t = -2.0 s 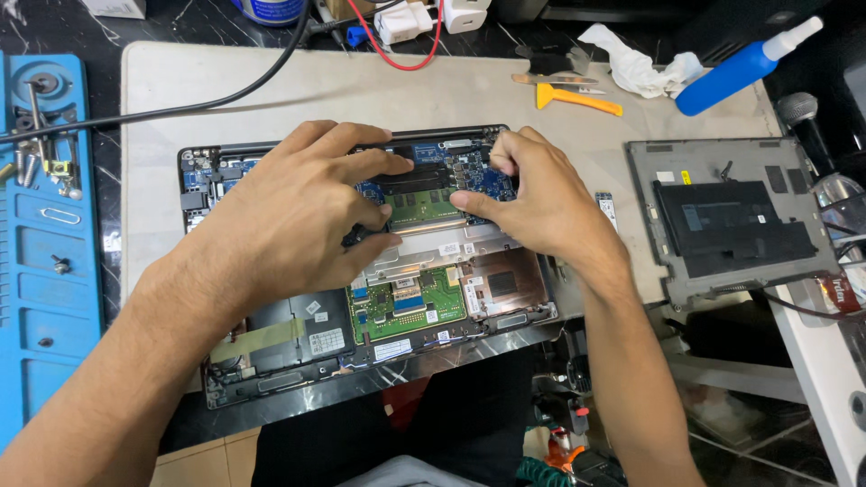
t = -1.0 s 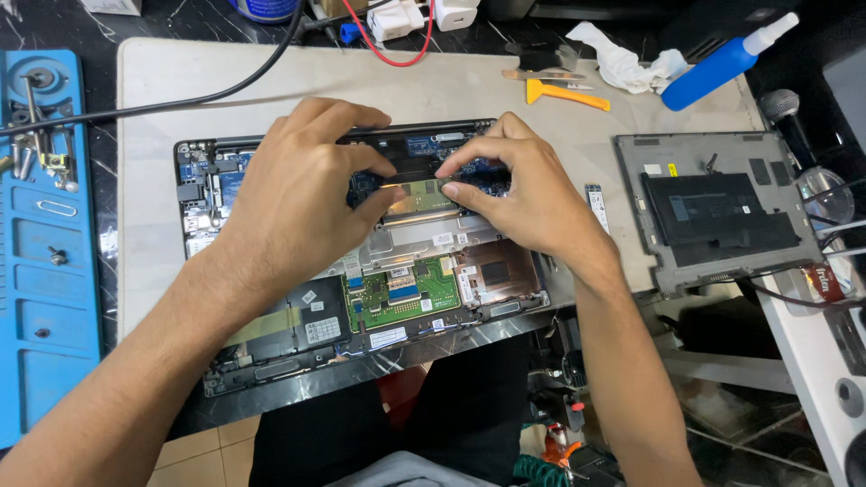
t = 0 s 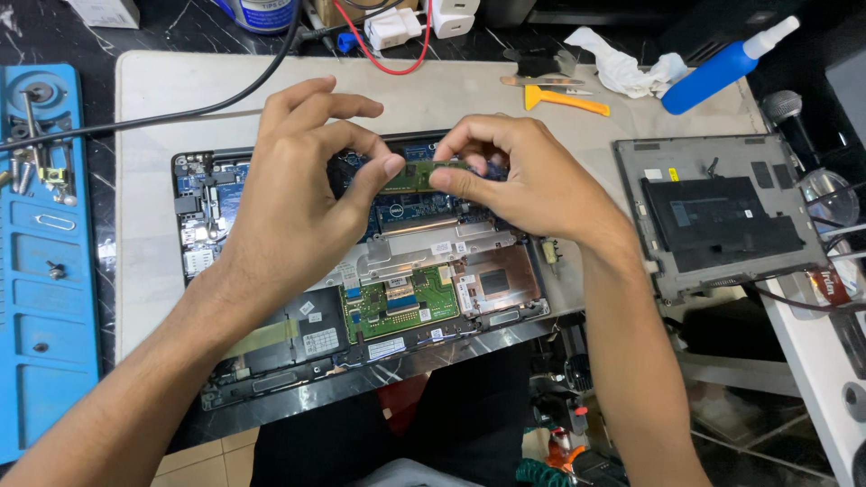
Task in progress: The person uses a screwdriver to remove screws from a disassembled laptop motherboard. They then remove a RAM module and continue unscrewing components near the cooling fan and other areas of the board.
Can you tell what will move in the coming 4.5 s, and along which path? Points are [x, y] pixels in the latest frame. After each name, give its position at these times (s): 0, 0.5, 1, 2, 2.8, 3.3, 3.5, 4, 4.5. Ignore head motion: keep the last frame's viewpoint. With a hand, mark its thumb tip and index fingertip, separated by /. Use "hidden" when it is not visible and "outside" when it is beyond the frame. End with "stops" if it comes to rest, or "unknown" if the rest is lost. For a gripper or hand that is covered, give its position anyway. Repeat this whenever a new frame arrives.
green RAM module: [418, 176] [575, 144] [575, 161] hidden hidden hidden hidden hidden hidden
black and grey precision screwdriver: [549, 250] [549, 250] [549, 250] [526, 177] [500, 158] [431, 111] [432, 106] [304, 139] [275, 139]
left hand: [398, 162]/[385, 167] [436, 204]/[437, 164] [445, 223]/[455, 187] [364, 176]/[362, 150] [302, 172]/[306, 142] [200, 178]/[235, 122] [210, 191]/[250, 130] [212, 190]/[261, 140] [218, 191]/[265, 145]
right hand: [429, 177]/[439, 173] [582, 160]/[584, 172] [594, 172]/[605, 148] [521, 169]/[536, 149] [535, 142]/[580, 128] [478, 81]/[511, 74] [475, 73]/[510, 68] [339, 126]/[375, 97] [309, 136]/[348, 111]

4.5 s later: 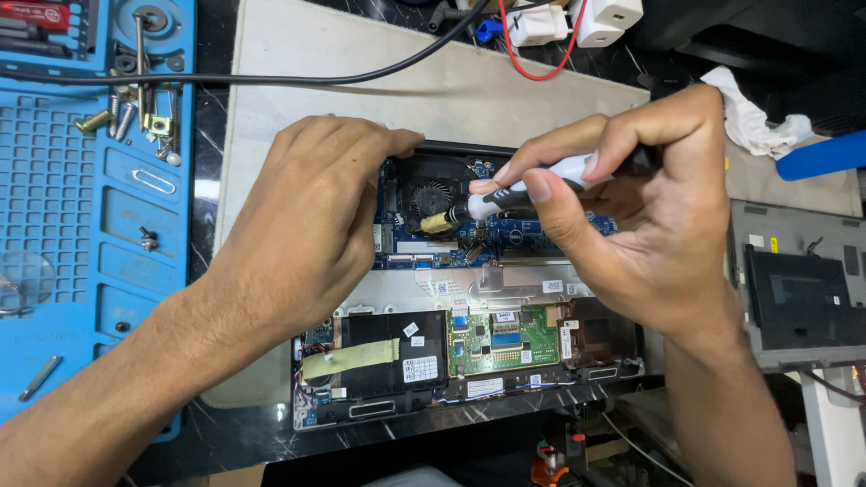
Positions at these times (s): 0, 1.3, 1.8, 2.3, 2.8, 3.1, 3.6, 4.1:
black and grey precision screwdriver: [539, 187] [477, 175] [491, 173] [485, 176] [484, 192] [482, 193] [486, 178] [485, 193]
left hand: [352, 187]/[417, 145] [353, 198]/[427, 160] stops
right hand: [534, 173]/[606, 160] [488, 169]/[468, 130] [444, 169]/[470, 95] [496, 216]/[491, 127] [552, 227]/[468, 149] [536, 235]/[473, 149] [449, 179]/[467, 133] [510, 235]/[477, 153]

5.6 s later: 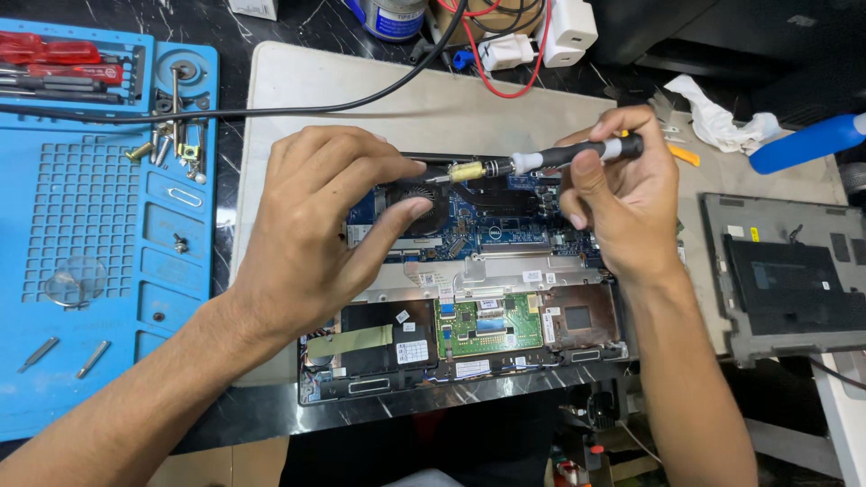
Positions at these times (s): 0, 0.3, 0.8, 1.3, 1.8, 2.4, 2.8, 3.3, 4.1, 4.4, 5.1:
black and grey precision screwdriver: [541, 160] [530, 173] [523, 189] [532, 181] [580, 161] [560, 163] [509, 135] [517, 132] stops
left hand: [426, 199]/[416, 173] [418, 187]/[408, 191] [430, 199]/[431, 192] [405, 179]/[417, 172] [434, 242]/[423, 192] [416, 231]/[419, 180] stops
right hand: [581, 153]/[601, 141] [566, 171]/[588, 154] [549, 192]/[570, 173] [560, 183]/[583, 163] [600, 144]/[638, 135] [558, 147]/[597, 139] [456, 119]/[502, 117] [504, 83]/[511, 91] [484, 85]/[508, 93] [485, 97]/[501, 86] [554, 144]/[499, 100]

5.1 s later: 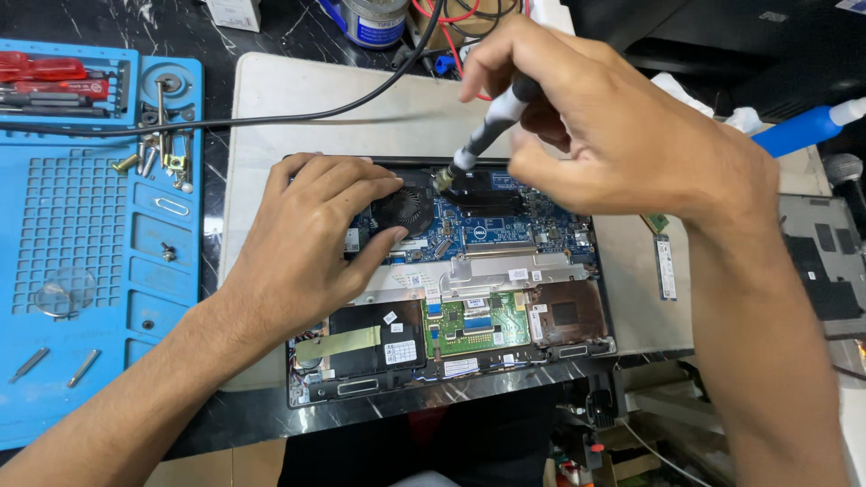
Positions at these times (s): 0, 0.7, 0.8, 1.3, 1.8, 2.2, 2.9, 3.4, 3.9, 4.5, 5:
black and grey precision screwdriver: [487, 131] [492, 137] [489, 141] [490, 141] [513, 143] [561, 183] [539, 204] [506, 215] [503, 213] [631, 222] [640, 264]
left hand: [401, 232]/[400, 185] [401, 232]/[400, 185] [400, 232]/[400, 186] [401, 232]/[401, 187] [402, 230]/[403, 189] [424, 221]/[415, 198] [408, 204]/[398, 208] [417, 206]/[406, 217] [413, 206]/[407, 215] [421, 213]/[418, 193] [395, 199]/[427, 134]
right hand: [525, 144]/[471, 102] [480, 166]/[483, 110] [485, 123]/[483, 117] [477, 167]/[486, 107] [503, 159]/[525, 117] [604, 185]/[624, 170] [574, 215]/[592, 197] [532, 227]/[548, 216] [527, 229]/[544, 214] [640, 238]/[654, 224] [628, 277]/[647, 266]

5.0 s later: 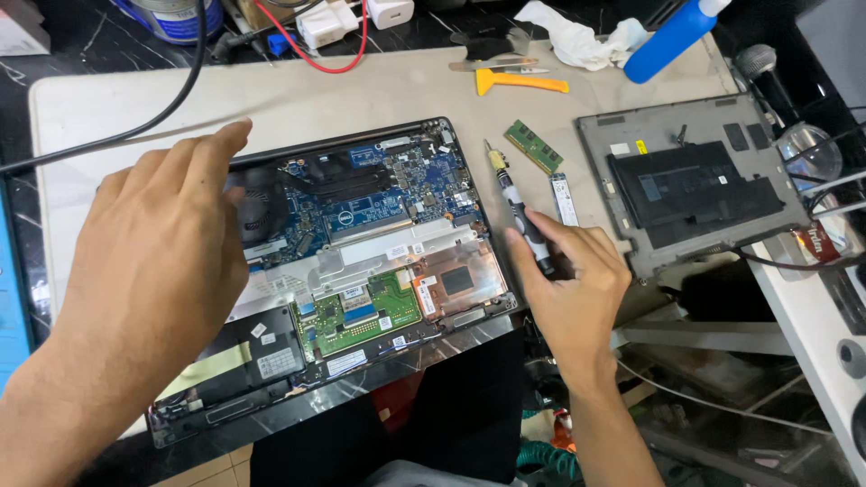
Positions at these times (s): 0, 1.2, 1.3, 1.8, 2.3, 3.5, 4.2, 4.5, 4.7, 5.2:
black and grey precision screwdriver: [520, 212] [457, 193] [457, 193] [457, 193] hidden [428, 160] [375, 104] [372, 114] [373, 112] [351, 146]
left hand: [225, 207]/[238, 128] [168, 232]/[152, 158] [167, 233]/[160, 163] [170, 231]/[161, 165] [173, 227]/[170, 172] [301, 172]/[311, 148] [251, 189]/[270, 163] [249, 193]/[267, 167] [256, 194]/[276, 168] [265, 195]/[283, 172]
right hand: [513, 229]/[527, 212] [293, 190]/[283, 171] [293, 189]/[285, 171] [293, 187]/[288, 173] [354, 161]/[344, 137] [430, 175]/[442, 153] [352, 89]/[389, 33] [350, 103]/[381, 54] [347, 107]/[375, 54] [321, 149]/[352, 122]

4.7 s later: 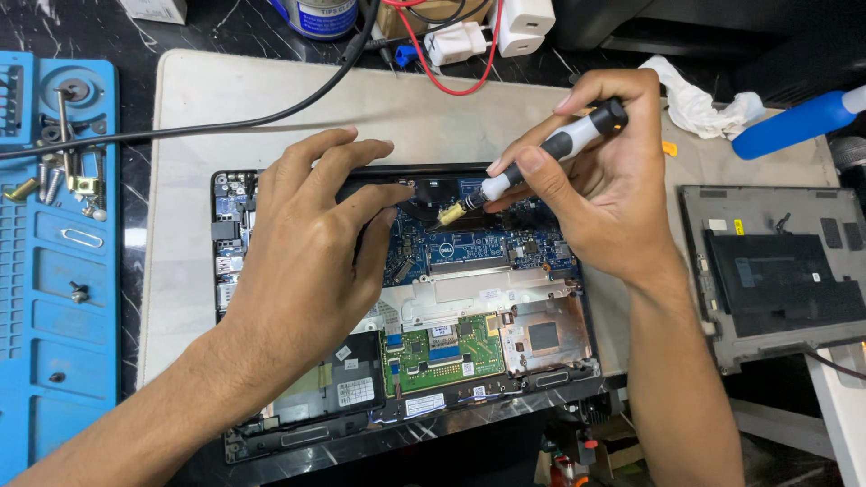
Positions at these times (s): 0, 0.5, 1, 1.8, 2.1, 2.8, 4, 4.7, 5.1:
black and grey precision screwdriver: [536, 161] [508, 192] [499, 191] [467, 195] hidden hidden hidden [511, 165] hidden
left hand: [383, 214]/[407, 191] [390, 216]/[412, 196] [397, 229]/[424, 203] [465, 228]/[498, 162] [470, 202]/[467, 212] [490, 209]/[485, 185] [442, 204]/[465, 199] [471, 208]/[491, 220] [440, 192]/[422, 222]
right hand: [521, 155]/[570, 110] [485, 193]/[537, 177] [500, 202]/[484, 150] [464, 127]/[492, 140] [464, 120]/[491, 143] [485, 120]/[505, 126] [469, 127]/[476, 127] [460, 132]/[530, 200] [349, 60]/[439, 116]

